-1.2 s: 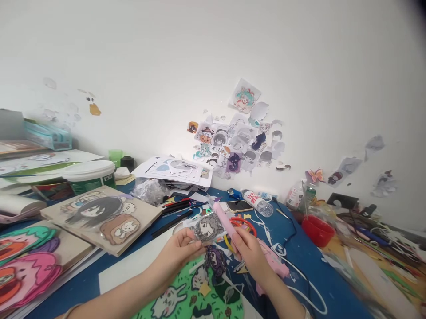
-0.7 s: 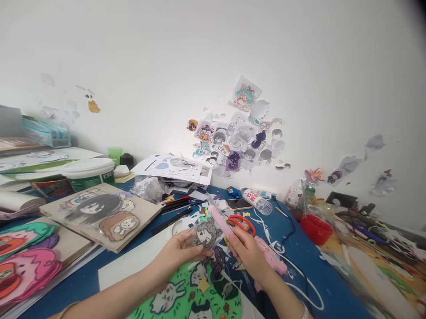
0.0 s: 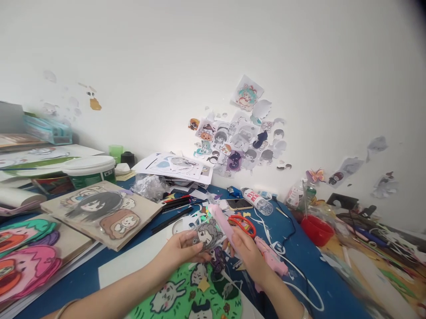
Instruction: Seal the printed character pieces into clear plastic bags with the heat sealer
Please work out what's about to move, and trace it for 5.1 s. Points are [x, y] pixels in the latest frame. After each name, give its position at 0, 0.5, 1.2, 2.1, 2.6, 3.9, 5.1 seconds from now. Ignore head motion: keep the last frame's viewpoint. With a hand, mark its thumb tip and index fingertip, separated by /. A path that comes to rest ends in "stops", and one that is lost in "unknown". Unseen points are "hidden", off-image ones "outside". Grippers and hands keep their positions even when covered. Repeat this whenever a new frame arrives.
pink mini heat sealer: [224, 226] [223, 227] hidden [234, 220] [223, 230] stops
clear plastic bag with gray character piece: [208, 235] [208, 237] [210, 238] [209, 238] [207, 238] [195, 236] [209, 238]
left hand: [208, 242]/[210, 241] [209, 246]/[210, 245] [210, 246]/[211, 246] [209, 247]/[211, 247] [208, 245]/[206, 249] [203, 232]/[200, 223] [208, 244]/[196, 243]

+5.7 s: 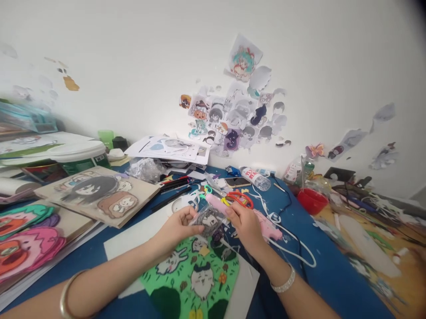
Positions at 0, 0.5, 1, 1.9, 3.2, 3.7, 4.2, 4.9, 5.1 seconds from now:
pink mini heat sealer: [222, 208] [220, 210] [218, 213] [217, 216] [215, 223] [212, 232] [217, 229] [212, 223] [210, 220]
clear plastic bag with gray character piece: [211, 222] [211, 225] [210, 229] [207, 234] [206, 236] [205, 219] [207, 209] [207, 203] [206, 200]
left hand: [209, 227]/[197, 223] [210, 229]/[203, 229] [212, 234]/[209, 232] [212, 238]/[210, 242] [207, 233]/[207, 214] [200, 246]/[205, 228] [199, 234]/[205, 229] [204, 217]/[192, 236] [200, 216]/[197, 232]
right hand: [227, 206]/[230, 220] [225, 211]/[232, 220] [223, 213]/[232, 224] [219, 217]/[230, 225] [220, 228]/[229, 225] [215, 232]/[222, 221] [230, 213]/[231, 226] [228, 209]/[226, 221] [225, 213]/[224, 222]

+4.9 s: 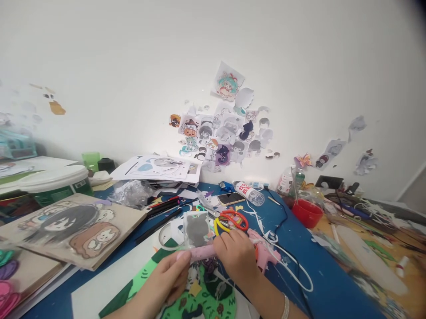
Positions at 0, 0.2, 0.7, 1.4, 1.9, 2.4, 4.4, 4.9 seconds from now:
pink mini heat sealer: [203, 253] [201, 250] [202, 255] [198, 266] [198, 267] [198, 271] [199, 282] [199, 282]
clear plastic bag with gray character piece: [198, 229] [197, 225] [200, 230] [198, 243] [198, 245] [201, 252] [202, 266] [202, 271]
left hand: [193, 249]/[181, 273] [189, 248]/[186, 266] [195, 258]/[197, 268] [200, 273]/[201, 272] [201, 274]/[200, 275] [201, 282]/[197, 282] [193, 300]/[191, 297] [195, 298]/[192, 298]
right hand: [220, 235]/[219, 249] [217, 240]/[217, 250] [209, 269]/[209, 247] [204, 274]/[208, 258] [201, 277]/[212, 259] [202, 284]/[217, 268] [200, 300]/[216, 268] [198, 301]/[219, 269]

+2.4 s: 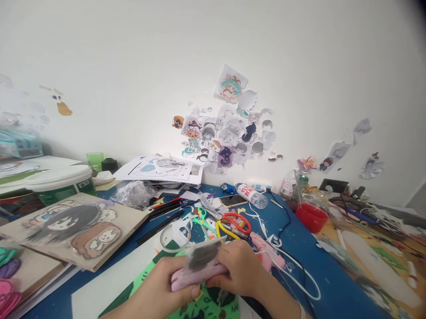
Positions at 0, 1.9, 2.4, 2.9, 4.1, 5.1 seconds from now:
pink mini heat sealer: [200, 275] [201, 286] [201, 286] [202, 285] [198, 280] [198, 279]
clear plastic bag with gray character piece: [203, 255] [205, 269] [204, 274] [206, 276] [200, 254] [202, 266]
left hand: [203, 287]/[199, 286] [195, 305]/[193, 301] [197, 303]/[194, 303] [196, 308]/[191, 302] unknown
right hand: [205, 288]/[220, 271] [202, 305]/[218, 272] [200, 306]/[221, 272] [200, 305]/[220, 271] [197, 298]/[216, 272] [199, 301]/[218, 272]

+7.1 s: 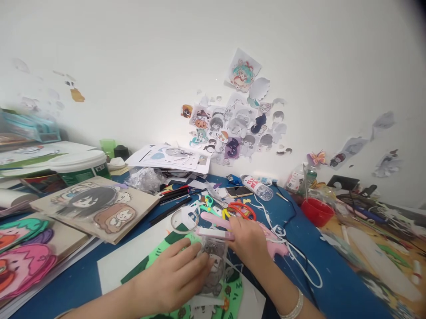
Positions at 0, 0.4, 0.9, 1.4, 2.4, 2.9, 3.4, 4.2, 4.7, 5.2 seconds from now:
pink mini heat sealer: [220, 227] [217, 231] [214, 235] [215, 233] [216, 237] [214, 238] [214, 239] [214, 240] [215, 243] [213, 251]
clear plastic bag with gray character piece: [212, 268] [212, 264] [213, 269] [211, 266] [214, 260] [212, 264] [213, 263] [218, 253] [214, 220] [209, 226]
left hand: [205, 267]/[213, 265] [201, 261]/[210, 257] [201, 267]/[210, 260] [201, 258]/[211, 252] [197, 240]/[205, 233] [197, 240]/[201, 243] [189, 223]/[187, 233] [198, 246]/[193, 246] [206, 243]/[192, 255] [199, 234]/[198, 245]
right hand: [222, 230]/[231, 228] [223, 230]/[227, 230] [229, 230]/[228, 238] [232, 230]/[227, 238] [221, 238]/[226, 239] [226, 236]/[227, 241] [223, 241]/[226, 241] [218, 243]/[224, 234] [224, 229]/[232, 241] [221, 234]/[229, 244]

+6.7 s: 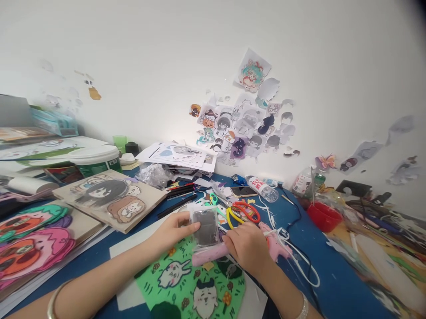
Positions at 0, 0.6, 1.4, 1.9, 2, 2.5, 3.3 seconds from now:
pink mini heat sealer: [214, 253] [224, 231] [246, 227] [246, 227] [246, 227] [226, 230] [223, 218]
clear plastic bag with gray character piece: [206, 228] [194, 213] [218, 241] [212, 239] [212, 236] [195, 213] [204, 222]
left hand: [203, 221]/[208, 219] [192, 205]/[196, 194] [210, 260]/[220, 232] [212, 240]/[212, 239] [212, 237]/[209, 241] [200, 215]/[196, 209] [209, 225]/[205, 220]
right hand: [226, 233]/[231, 245] [232, 222]/[231, 223] [210, 263]/[208, 248] [228, 229]/[232, 251] [232, 225]/[231, 240] [227, 236]/[230, 222] [226, 225]/[220, 226]

